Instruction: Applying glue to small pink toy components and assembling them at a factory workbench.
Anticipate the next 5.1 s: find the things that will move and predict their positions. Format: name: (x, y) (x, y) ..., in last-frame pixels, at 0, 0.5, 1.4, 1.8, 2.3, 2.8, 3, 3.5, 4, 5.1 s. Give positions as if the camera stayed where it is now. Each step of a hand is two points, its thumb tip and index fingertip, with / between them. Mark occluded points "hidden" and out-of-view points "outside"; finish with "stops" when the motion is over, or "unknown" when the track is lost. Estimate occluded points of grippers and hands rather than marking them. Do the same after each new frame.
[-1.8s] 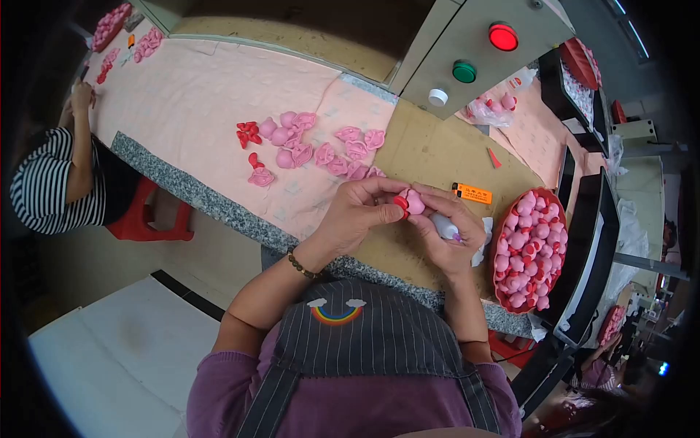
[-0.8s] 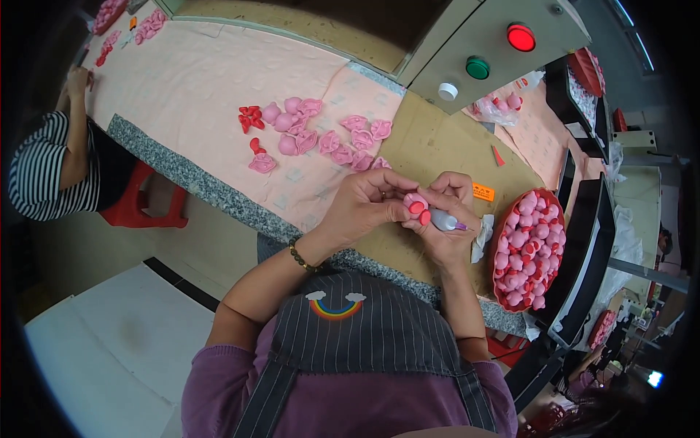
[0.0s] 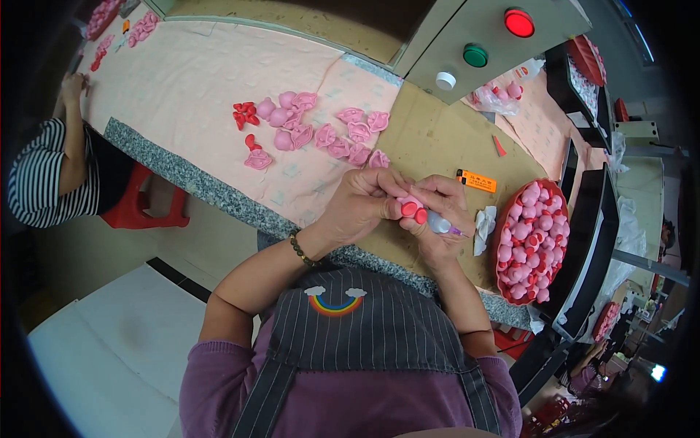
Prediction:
small glue bottle with purple nozzle: (440, 223) (438, 217) (439, 227) (440, 219) (451, 200) (445, 200) (444, 200) (444, 201) (440, 197) (436, 217)
pink toy body with red feet: (411, 208) (410, 197) (407, 203) (412, 191) (412, 185) (410, 196) (408, 196) (409, 197) (409, 186) (416, 202)
left hand: (399, 209)/(399, 197) (396, 204)/(408, 177) (395, 208)/(404, 186) (405, 190)/(410, 176) (401, 186)/(408, 169) (398, 199)/(406, 183) (398, 199)/(405, 185) (395, 201)/(405, 186) (403, 194)/(412, 170) (409, 208)/(415, 189)
right hand: (401, 223)/(415, 190) (402, 214)/(425, 177) (397, 219)/(418, 192) (397, 206)/(420, 186) (423, 192)/(422, 179) (418, 200)/(419, 192) (417, 200)/(418, 192) (416, 201)/(417, 193) (409, 204)/(416, 175) (394, 217)/(422, 188)

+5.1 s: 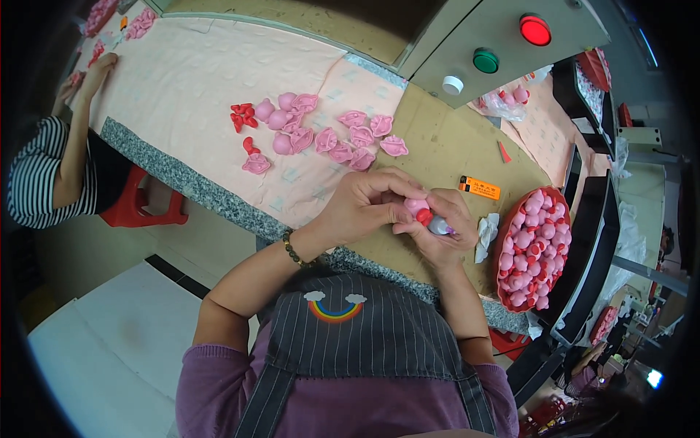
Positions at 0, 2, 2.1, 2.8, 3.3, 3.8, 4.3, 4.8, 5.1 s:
small glue bottle with purple nozzle: (440, 226) (569, 261) (570, 263) (391, 194) (418, 205) (434, 208) (441, 209) (430, 207) (431, 207)
red toy feet piece: (245, 117) hidden hidden (334, 157) (391, 190) (405, 195) (409, 194) (402, 194) (399, 193)
pink toy half shell: (257, 164) (257, 164) (257, 164) (253, 162) (250, 161) (363, 182) (397, 191) (390, 193) (402, 183)
left hand: (412, 216)/(418, 197) (282, 132)/(287, 115) (260, 124)/(262, 108) (325, 168)/(323, 133) (262, 159)/(256, 141) (368, 189)/(372, 163) (394, 200)/(399, 182) (388, 199)/(394, 185) (396, 203)/(401, 177)
right hand: (396, 224)/(426, 196) (561, 244)/(576, 240) (564, 251)/(579, 247) (367, 190)/(364, 173) (391, 196)/(392, 175) (412, 201)/(410, 179) (409, 201)/(409, 184) stops

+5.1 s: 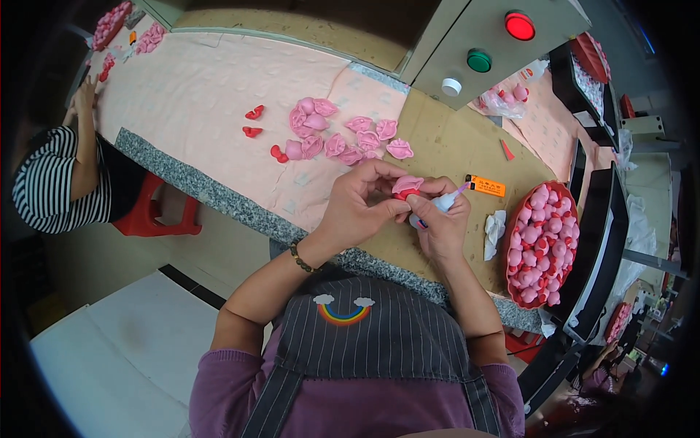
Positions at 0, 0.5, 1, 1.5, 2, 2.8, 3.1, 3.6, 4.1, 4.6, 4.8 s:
small glue bottle with purple nozzle: (437, 206) (446, 212) (448, 213) (457, 195) (481, 199) (445, 193) (448, 197) (457, 182) (482, 213) (466, 214) (464, 213)
red toy feet piece: (406, 194) (401, 196) (396, 195) (381, 179) (385, 179) (403, 189) (409, 194) (397, 171) (397, 180) (401, 184) (401, 185)
pink toy half shell: (408, 184) (413, 196) (409, 196) (396, 184) (399, 186) (415, 196) (421, 198) (409, 181) (410, 178) (413, 183) (412, 184)
left hand: (403, 203)/(407, 178) (399, 204)/(408, 185) (396, 205)/(402, 188) (386, 185)/(388, 172) (389, 189)/(394, 158) (405, 201)/(412, 164) (408, 205)/(417, 178) (400, 180)/(406, 151) (398, 188)/(406, 165) (401, 192)/(409, 171) (401, 192)/(410, 172)
right hand: (411, 199)/(413, 187) (416, 202)/(414, 190) (415, 209)/(417, 193) (436, 201)/(437, 174) (462, 203)/(473, 184) (423, 198)/(430, 181) (425, 200)/(432, 188) (452, 190)/(453, 175) (469, 217)/(485, 199) (450, 217)/(468, 204) (447, 217)/(466, 204)

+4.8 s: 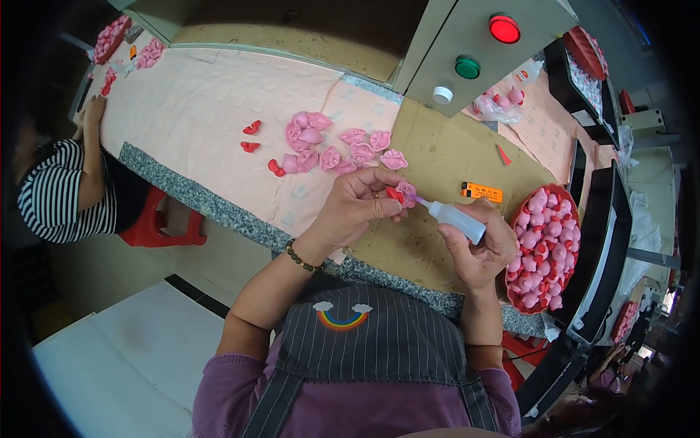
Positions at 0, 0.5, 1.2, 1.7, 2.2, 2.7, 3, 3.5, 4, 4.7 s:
red toy feet piece: (395, 195) (394, 194) (395, 195) (395, 197) (394, 197) (391, 192) (388, 188) stops
pink toy half shell: (406, 194) (405, 194) (405, 196) (406, 197) (405, 197) (402, 191) (400, 188) stops

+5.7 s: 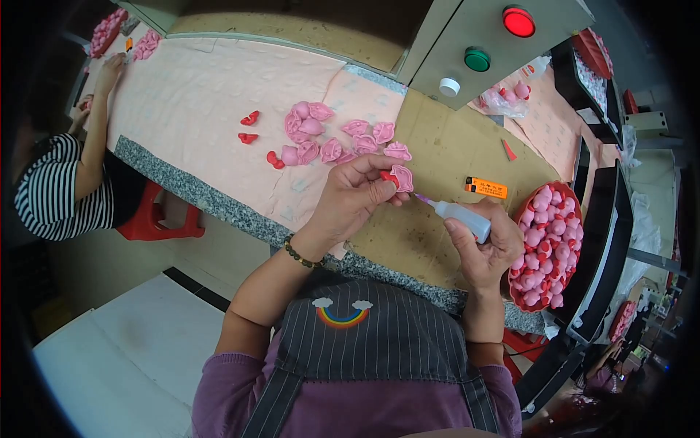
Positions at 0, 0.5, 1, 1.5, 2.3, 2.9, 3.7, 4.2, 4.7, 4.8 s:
small glue bottle with purple nozzle: (464, 220) (474, 222) (465, 225) (470, 224) (473, 223) (467, 221) (472, 190) (428, 161) (449, 179) (452, 192)
red toy feet piece: (389, 178) (397, 189) (399, 191) (396, 188) (395, 188) (401, 197) (363, 213) (334, 193) (367, 182) (380, 186)
pink toy half shell: (402, 178) (410, 188) (411, 189) (409, 185) (408, 185) (414, 195) (376, 210) (345, 189) (379, 176) (390, 181)
pink toy half shell: (397, 151) (397, 151) (397, 151) (397, 151) (397, 151) (397, 151) (397, 151) (398, 149) (404, 175) (410, 178)
left hand: (389, 183)/(399, 161) (395, 194)/(408, 171) (397, 198)/(410, 174) (393, 194)/(407, 169) (390, 191)/(406, 168) (400, 201)/(413, 180) (363, 225)/(376, 196) (327, 198)/(338, 175) (366, 185)/(374, 161) (376, 189)/(386, 167)
right hand: (451, 220)/(464, 213) (460, 223)/(473, 211) (452, 228)/(467, 215) (456, 228)/(469, 217) (460, 225)/(472, 215) (456, 224)/(467, 213) (438, 181)/(451, 178) (406, 159)/(404, 145) (415, 179)/(416, 179) (419, 184)/(416, 177)

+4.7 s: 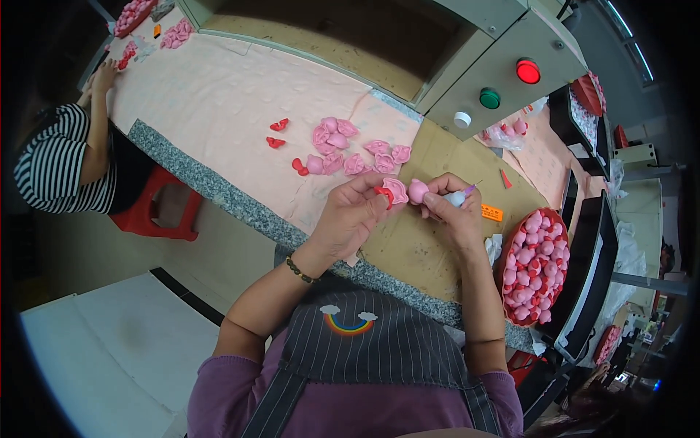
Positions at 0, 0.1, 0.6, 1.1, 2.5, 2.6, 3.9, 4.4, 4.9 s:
small glue bottle with purple nozzle: (455, 198) (457, 209) (454, 227) (474, 230) (463, 240) (463, 240) (463, 251) (462, 250) (460, 240)
red toy feet piece: (385, 195) (395, 200) (408, 201) (417, 199) (426, 211) (426, 211) (437, 237) (436, 235) (428, 215)
pink toy half shell: (396, 191) (405, 196) (418, 199) (428, 199) (433, 212) (433, 212) (433, 228) stops
pink toy half shell: (418, 192) (423, 195) (432, 209) (450, 207) (440, 210) (440, 210) (441, 227) (439, 223) (441, 221)
left hand: (384, 197)/(393, 177) (392, 202)/(402, 184) (403, 201)/(416, 187) (415, 201)/(427, 187) (428, 221)/(434, 200) (427, 222)/(433, 200) (431, 238)/(432, 224) (429, 235)/(429, 223) (426, 223)/(431, 207)
right hand: (426, 196)/(426, 197) (428, 202)/(426, 195) (428, 222)/(435, 202) (442, 223)/(448, 203) (441, 223)/(446, 208) (441, 223)/(445, 209) (427, 246)/(442, 220) (428, 242)/(441, 217) (426, 230)/(447, 224)

